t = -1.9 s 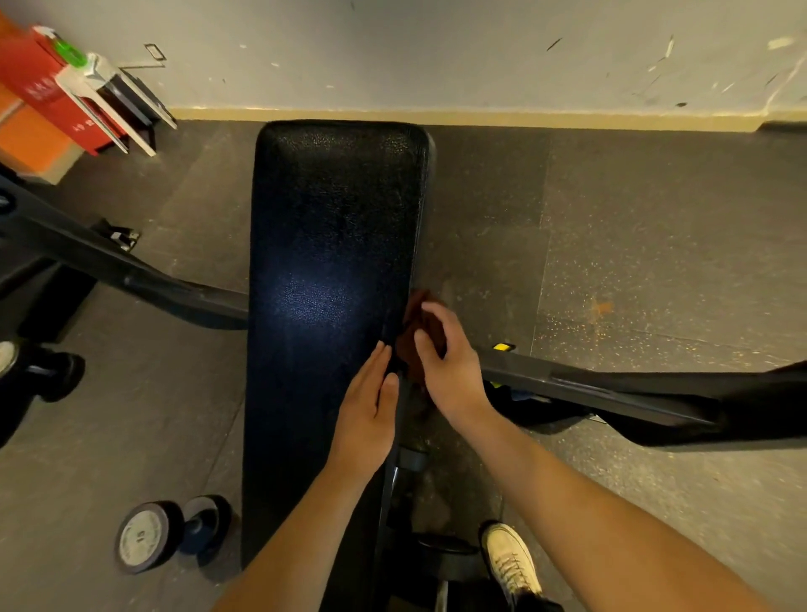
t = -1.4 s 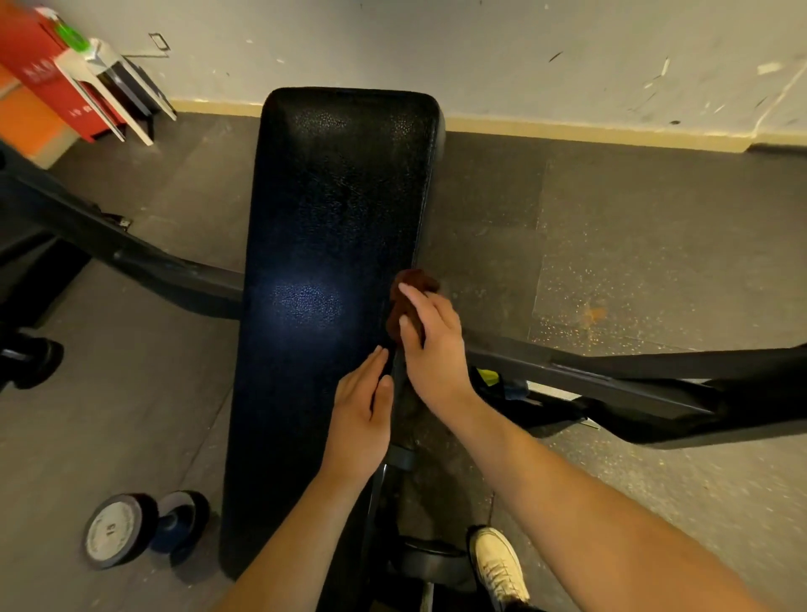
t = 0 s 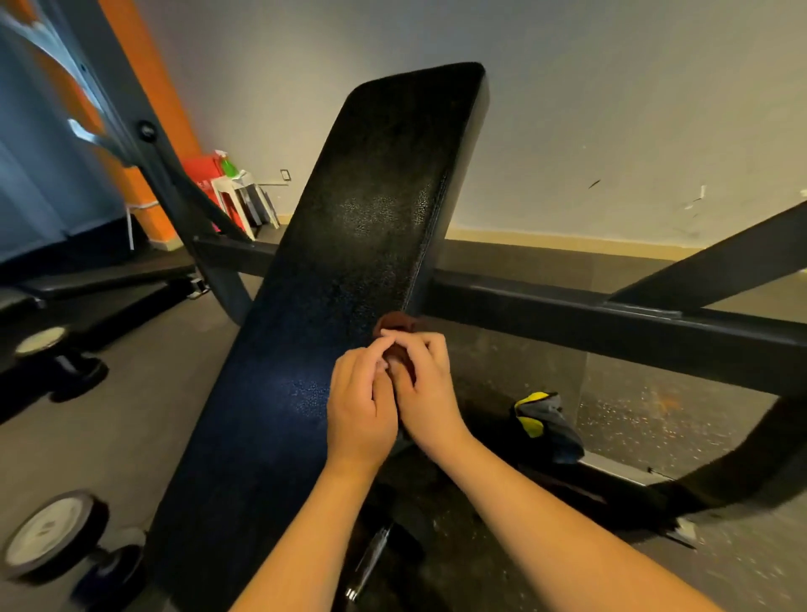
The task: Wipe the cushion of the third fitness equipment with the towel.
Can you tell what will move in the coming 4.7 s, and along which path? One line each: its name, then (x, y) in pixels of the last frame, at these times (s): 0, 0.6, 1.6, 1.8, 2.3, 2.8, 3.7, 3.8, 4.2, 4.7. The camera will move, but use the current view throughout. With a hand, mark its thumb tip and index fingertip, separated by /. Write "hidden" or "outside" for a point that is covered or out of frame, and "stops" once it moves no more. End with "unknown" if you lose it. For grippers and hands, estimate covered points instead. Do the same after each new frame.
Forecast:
reddish-brown towel: (396, 338) (382, 388) (360, 479) (371, 439) (377, 486) (354, 541) outside outside outside outside
left hand: (380, 365)/(390, 343) (364, 430)/(376, 411) (336, 520)/(336, 485) (323, 547)/(322, 508) outside/(287, 576) outside/(288, 595) outside outside outside outside
right hand: (394, 356)/(383, 331) (386, 404)/(370, 371) (360, 480)/(346, 449) (367, 446)/(362, 410) (376, 478)/(369, 444) (357, 532)/(346, 502) outside (320, 597)/(298, 570) outside outside

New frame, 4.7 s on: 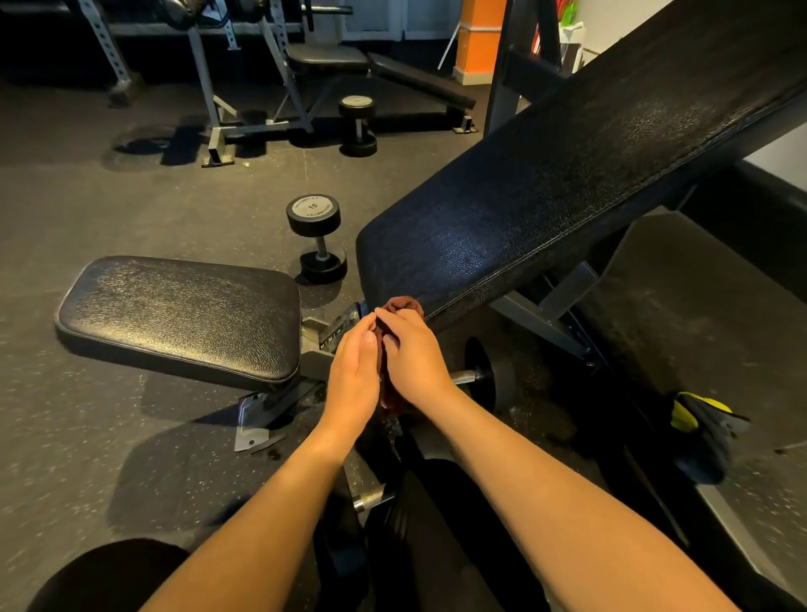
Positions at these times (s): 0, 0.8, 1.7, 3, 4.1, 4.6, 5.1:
reddish-brown towel: (392, 334) (413, 318) (451, 319) (393, 313) (401, 339) (394, 336) (402, 355)
left hand: (369, 331)/(374, 311) (386, 328)/(393, 311) (388, 330)/(400, 307) (360, 323)/(375, 307) (373, 343)/(382, 321) (372, 345)/(384, 325) (374, 349)/(389, 331)
right hand: (389, 336)/(378, 309) (416, 310)/(411, 290) (475, 300)/(491, 278) (380, 318)/(393, 296) (408, 341)/(403, 314) (403, 339)/(388, 320) (424, 347)/(411, 320)

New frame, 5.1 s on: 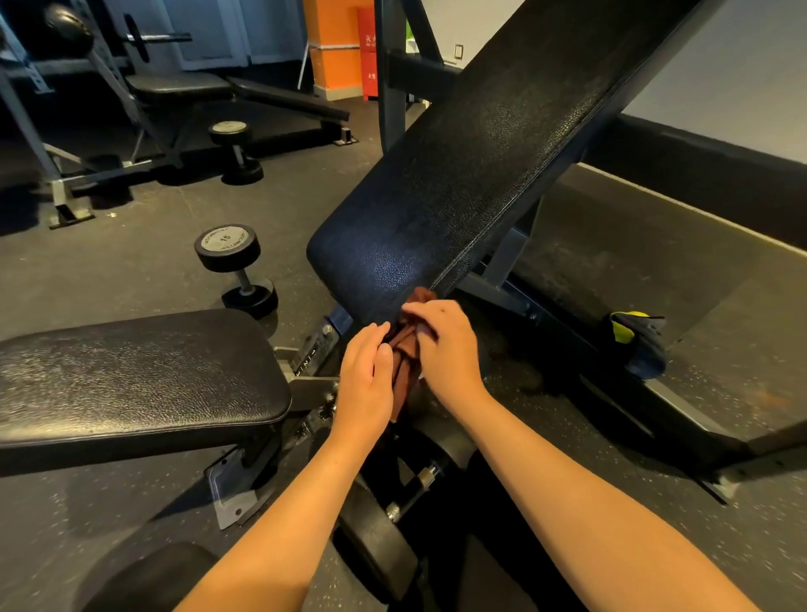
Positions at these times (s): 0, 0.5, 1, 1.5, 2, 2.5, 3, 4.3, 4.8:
reddish-brown towel: (407, 343) (413, 347) (316, 386) (155, 476) (15, 462) (20, 458) (65, 479) (82, 492) (80, 467)
left hand: (380, 346)/(386, 325) (379, 353)/(381, 330) (298, 380)/(290, 355) (147, 483)/(130, 462) (0, 477)/outside (4, 460)/outside (71, 472)/(74, 443) (72, 474)/(28, 454) (89, 467)/(52, 448)
right hand: (426, 329)/(406, 308) (433, 329)/(431, 306) (316, 367)/(307, 343) (158, 460)/(128, 449) (66, 454)/(42, 430) (73, 434)/(47, 419) (88, 443)/(69, 426) (62, 455)/(40, 445) (116, 442)/(89, 432)

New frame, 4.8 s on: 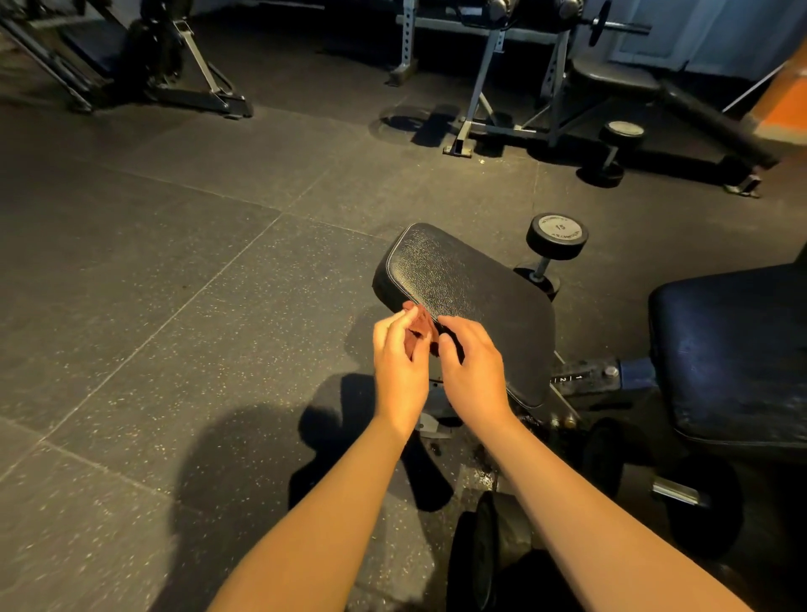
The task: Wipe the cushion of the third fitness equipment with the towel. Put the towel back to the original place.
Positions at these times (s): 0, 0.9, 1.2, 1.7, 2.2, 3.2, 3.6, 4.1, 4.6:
reddish-brown towel: (417, 331) (415, 327) (463, 375) (500, 401) (508, 406) outside outside outside outside
left hand: (421, 334)/(415, 308) (412, 322)/(405, 302) (469, 374)/(467, 357) (500, 403)/(507, 388) (504, 407)/(506, 391) outside outside outside outside
right hand: (447, 334)/(437, 315) (456, 344)/(452, 324) (489, 380)/(482, 359) (526, 405)/(520, 382) (539, 417)/(534, 393) outside outside outside outside

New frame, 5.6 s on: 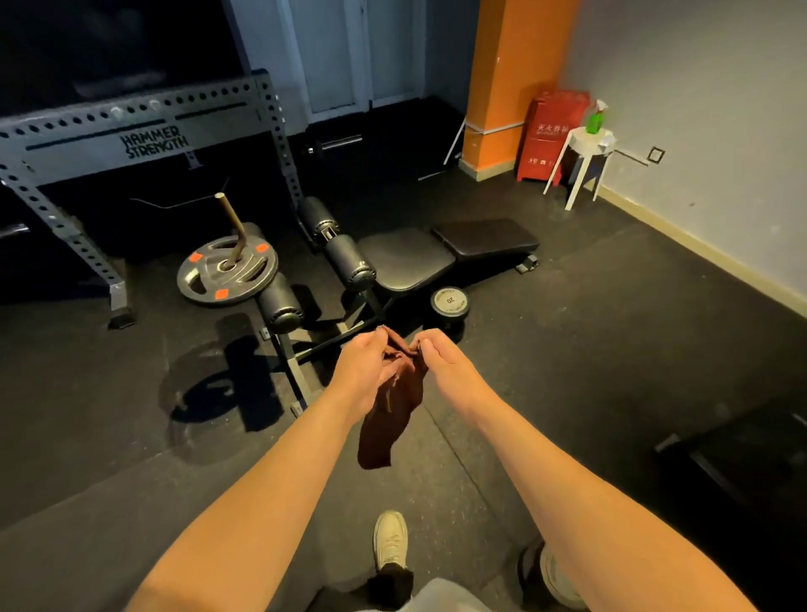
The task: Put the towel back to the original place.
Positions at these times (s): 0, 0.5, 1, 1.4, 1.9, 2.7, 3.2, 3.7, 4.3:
reddish-brown towel: (393, 394) (447, 239) (550, 195) (587, 158) (628, 107) (654, 73) (642, 70) (615, 90) (595, 117)
left hand: (384, 334)/(404, 347) (439, 213)/(446, 217) (541, 184)/(538, 182) (592, 140)/(599, 131) (625, 108)/(626, 102) (649, 58)/(650, 57) (635, 69)/(628, 65) (612, 85)/(611, 83) (596, 118)/(593, 119)
right hand: (423, 342)/(408, 352) (452, 233)/(453, 219) (563, 154)/(567, 148) (595, 155)/(593, 143) (634, 110)/(635, 101) (654, 70)/(650, 68) (638, 62)/(641, 55) (616, 91)/(610, 90) (597, 115)/(592, 118)

